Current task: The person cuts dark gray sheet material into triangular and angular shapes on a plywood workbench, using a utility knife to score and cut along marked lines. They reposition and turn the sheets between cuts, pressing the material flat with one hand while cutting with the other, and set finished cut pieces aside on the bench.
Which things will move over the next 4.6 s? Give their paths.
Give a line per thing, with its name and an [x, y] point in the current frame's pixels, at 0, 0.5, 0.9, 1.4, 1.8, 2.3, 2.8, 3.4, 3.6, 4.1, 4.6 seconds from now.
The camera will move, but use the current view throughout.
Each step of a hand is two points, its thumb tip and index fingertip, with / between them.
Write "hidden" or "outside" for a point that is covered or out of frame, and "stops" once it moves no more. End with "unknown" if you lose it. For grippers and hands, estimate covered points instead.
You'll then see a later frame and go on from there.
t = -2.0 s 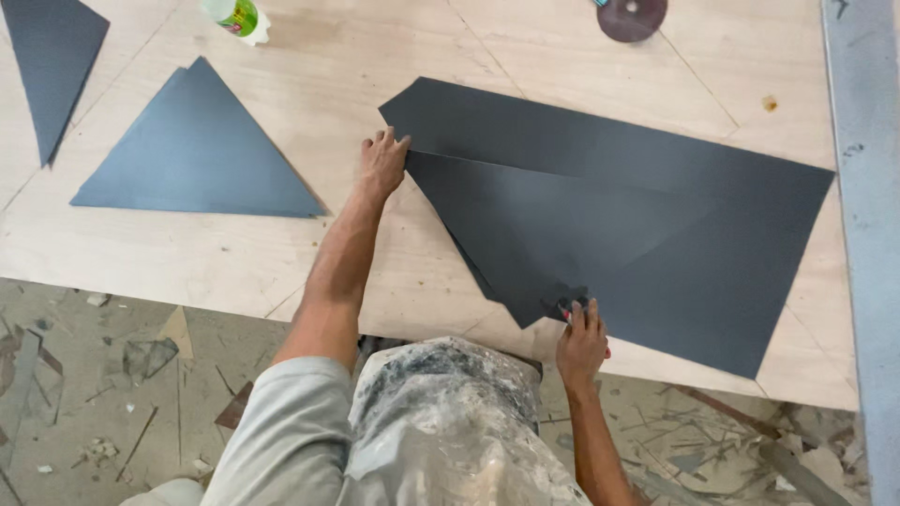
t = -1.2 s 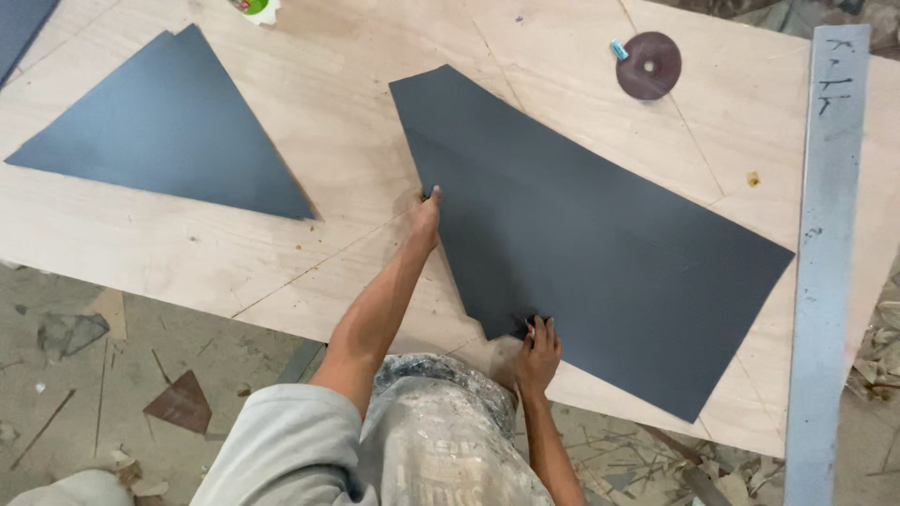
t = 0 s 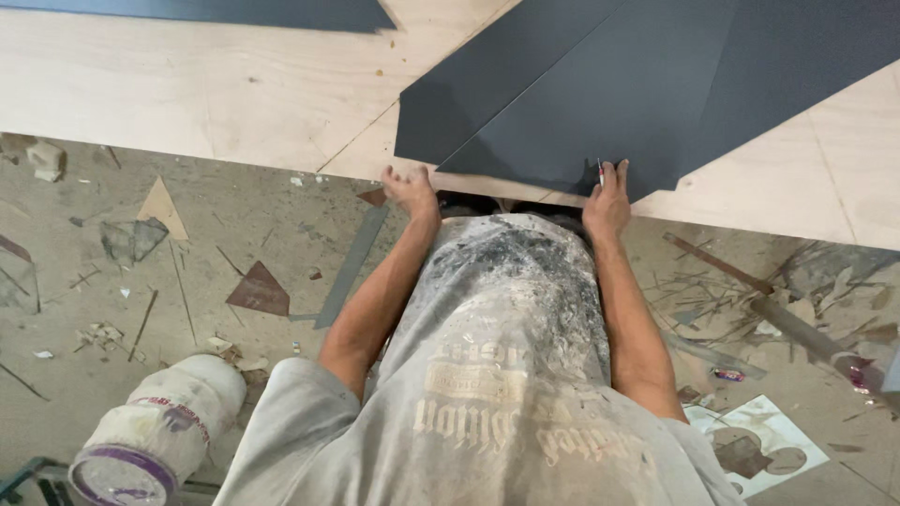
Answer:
large dark gray sheet: [745, 49] [697, 93] [691, 108] [676, 113] [677, 98] [729, 20] outside outside outside outside [713, 44]
dark gray triangular template piece: [612, 98] [565, 104] [570, 98] [571, 96] [560, 105] [598, 102] [593, 85] [593, 83] [593, 83] [582, 84] [562, 102]
red and white utility knife: [602, 177] [578, 181] [614, 215] [589, 211] [600, 216] [623, 217] [630, 214] [627, 214] [626, 214] [619, 215] [612, 219]
left hand: [423, 156]/[388, 153] [420, 124]/[382, 112] [402, 120]/[401, 121] [398, 129]/[401, 131] [415, 130]/[406, 137] [427, 121]/[407, 134] [418, 130]/[425, 129] [408, 133]/[409, 136] [406, 135]/[411, 139] [398, 135]/[404, 141] [396, 137]/[398, 143]
right hand: [597, 182]/[604, 157] [577, 184]/[588, 156] [608, 196]/[611, 196] [621, 175]/[613, 185] [627, 179]/[621, 186] [643, 173]/[625, 184] [645, 176]/[628, 189] [638, 174]/[628, 185] [636, 175]/[627, 186] [629, 174]/[620, 185] [626, 168]/[617, 177]

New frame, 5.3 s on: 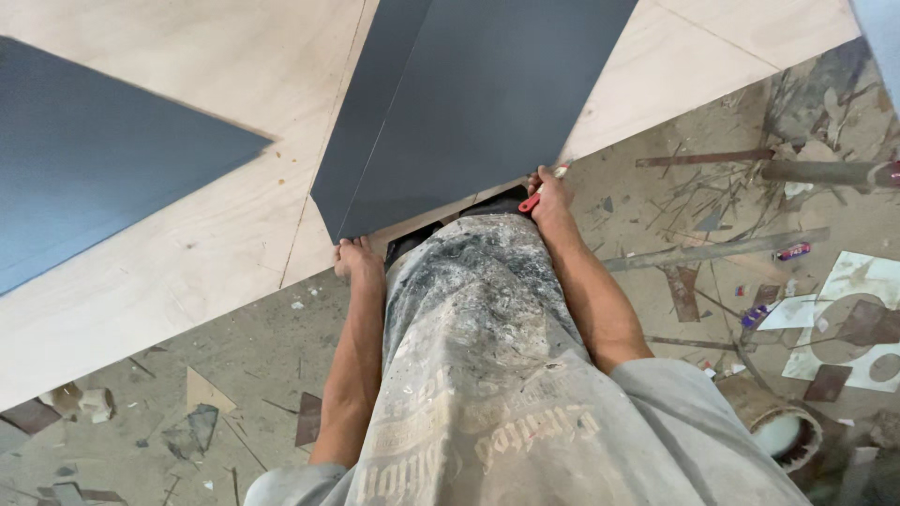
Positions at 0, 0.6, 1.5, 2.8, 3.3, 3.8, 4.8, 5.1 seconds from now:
large dark gray sheet: [541, 42] [542, 37] outside outside [531, 22] outside outside [534, 0]
dark gray triangular template piece: [450, 112] [451, 108] [444, 111] [446, 85] [439, 88] [434, 74] [434, 85] [438, 80]
red and white utility knife: [543, 191] [541, 191] [540, 180] [538, 166] [541, 169] [550, 160] stops
left hand: [337, 232]/[331, 235] [338, 231]/[328, 236] [321, 219]/[337, 217] [319, 199]/[317, 202] [314, 214]/[314, 225] [324, 209]/[318, 213] [328, 206]/[316, 208] [321, 209]/[310, 213]
right hand: [540, 149]/[539, 156] [543, 147]/[539, 156] [540, 140]/[542, 142] [532, 123]/[529, 134] [531, 137]/[531, 146] [532, 134]/[542, 140] [532, 127]/[537, 141] [530, 129]/[533, 141]

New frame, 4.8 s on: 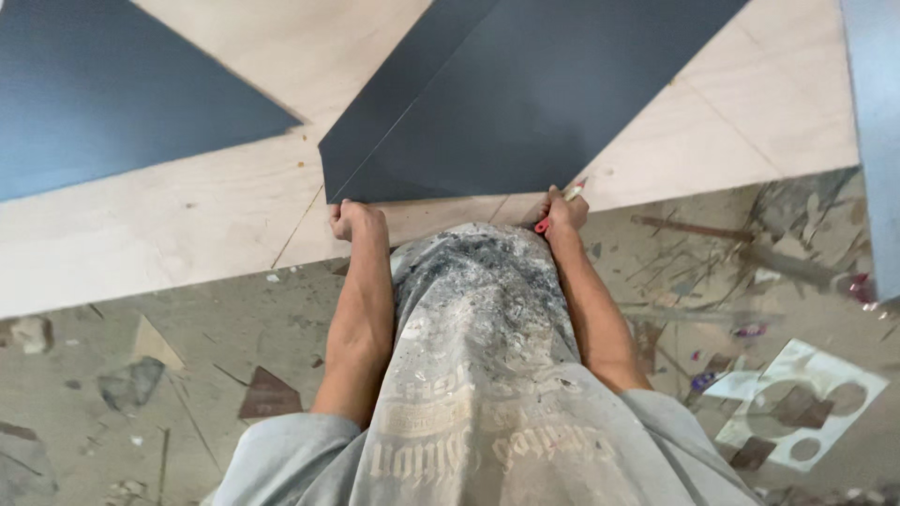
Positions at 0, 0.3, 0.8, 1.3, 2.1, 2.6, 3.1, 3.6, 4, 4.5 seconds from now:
large dark gray sheet: [584, 42] [582, 68] [576, 23] [574, 15] [574, 23] [573, 15] [575, 12] [592, 15] stops
red and white utility knife: [561, 204] [561, 203] [553, 173] [556, 176] [554, 183] [547, 170] [554, 172] [560, 174] [553, 179] [531, 207]
left hand: [339, 198]/[327, 197] [331, 200]/[319, 201] [321, 197]/[318, 194] [323, 193]/[321, 190] [326, 191]/[320, 189] [329, 190]/[322, 188] [336, 189]/[327, 187] [394, 213]/[390, 203] [469, 204]/[470, 179] [523, 73]/outside
right hand: [553, 174]/[553, 188] [550, 175]/[550, 188] [544, 175]/[558, 156] [542, 174]/[558, 155] [541, 175]/[556, 161] [540, 176]/[554, 148] [545, 171]/[556, 145] [546, 175]/[557, 151] [544, 181]/[555, 158] [529, 216]/[538, 189]

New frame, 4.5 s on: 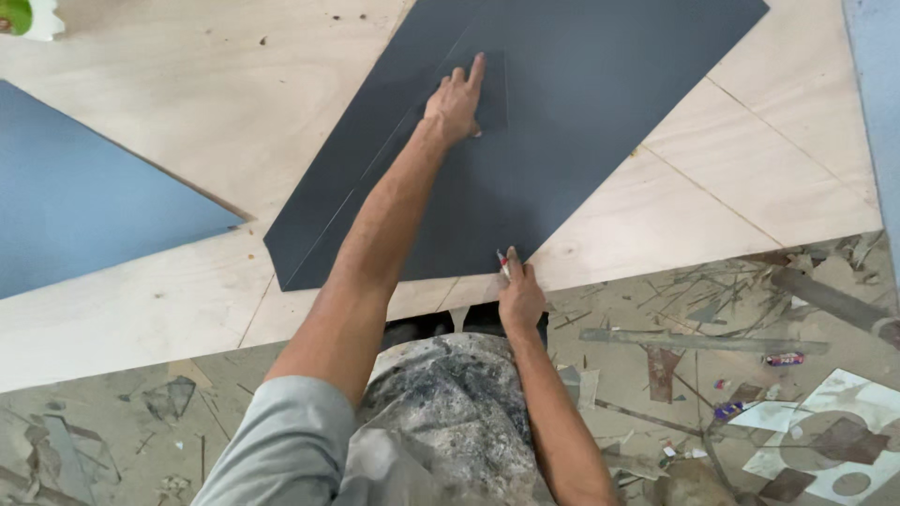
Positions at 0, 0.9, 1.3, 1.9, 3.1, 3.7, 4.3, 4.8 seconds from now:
red and white utility knife: [506, 266] [515, 42] [519, 45] [519, 63] [518, 44] [522, 103] [529, 148] [536, 128]
left hand: [480, 140]/[488, 40] [465, 140]/[490, 64] [470, 139]/[496, 65] [480, 133]/[498, 69] [484, 123]/[495, 74] [481, 131]/[496, 72] [488, 131]/[495, 55] [489, 97]/[500, 32]
right hand: [504, 275]/[513, 247] [519, 61]/[518, 42] [514, 57]/[522, 76] [512, 83]/[527, 97] [505, 50]/[521, 61] [511, 113]/[526, 125] [494, 127]/[509, 126] [518, 124]/[540, 123]

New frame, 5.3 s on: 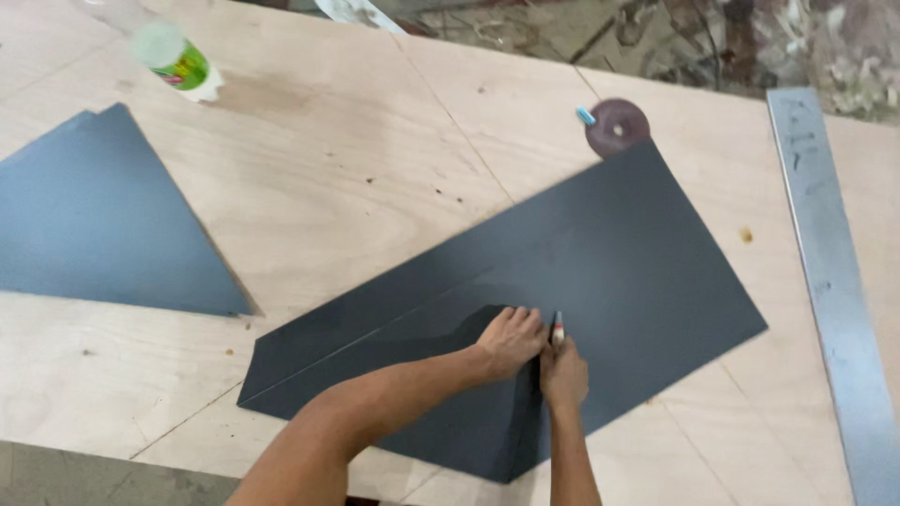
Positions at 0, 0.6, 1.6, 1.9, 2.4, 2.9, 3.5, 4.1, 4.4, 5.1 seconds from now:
red and white utility knife: [558, 333] [553, 349] [515, 457] [540, 421] [543, 355] [508, 475] [529, 430] [527, 447] [519, 447] outside
left hand: [520, 356]/[538, 322] [482, 397]/[523, 343] [473, 404]/[520, 352] [471, 403]/[521, 350] [479, 397]/[525, 348] [470, 402]/[520, 350] [470, 402]/[518, 354] [467, 447]/[511, 396] [466, 451]/[512, 399] [464, 461]/[507, 403]
right hand: [542, 338]/[556, 343] [535, 348]/[549, 365] [506, 453]/[519, 470] [530, 423]/[530, 441] [535, 360]/[541, 377] [501, 478]/[508, 500] [509, 426]/[524, 449] [513, 444]/[521, 464] [511, 450]/[512, 469] outside

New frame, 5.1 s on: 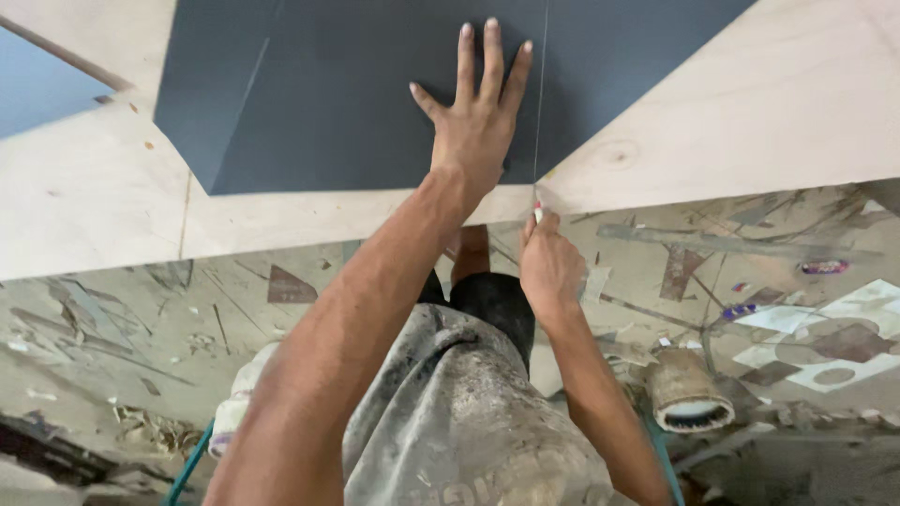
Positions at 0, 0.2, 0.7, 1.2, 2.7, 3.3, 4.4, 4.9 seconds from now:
large dark gray sheet: [591, 21] [591, 21] [591, 21] [591, 21] [591, 21] [591, 21] outside hidden
red and white utility knife: [539, 214] [550, 207] [550, 94] [559, 207] [598, 3] outside outside [805, 33]
left hand: [488, 146]/[525, 46] [488, 149]/[526, 40] [486, 148]/[524, 45] [487, 137]/[530, 30] [489, 143]/[532, 29] [493, 102]/[521, 2] outside outside
right hand: [529, 219]/[546, 225] [542, 205]/[552, 216] [538, 114]/[552, 132] [549, 207]/[561, 216] [568, 4]/outside outside outside outside

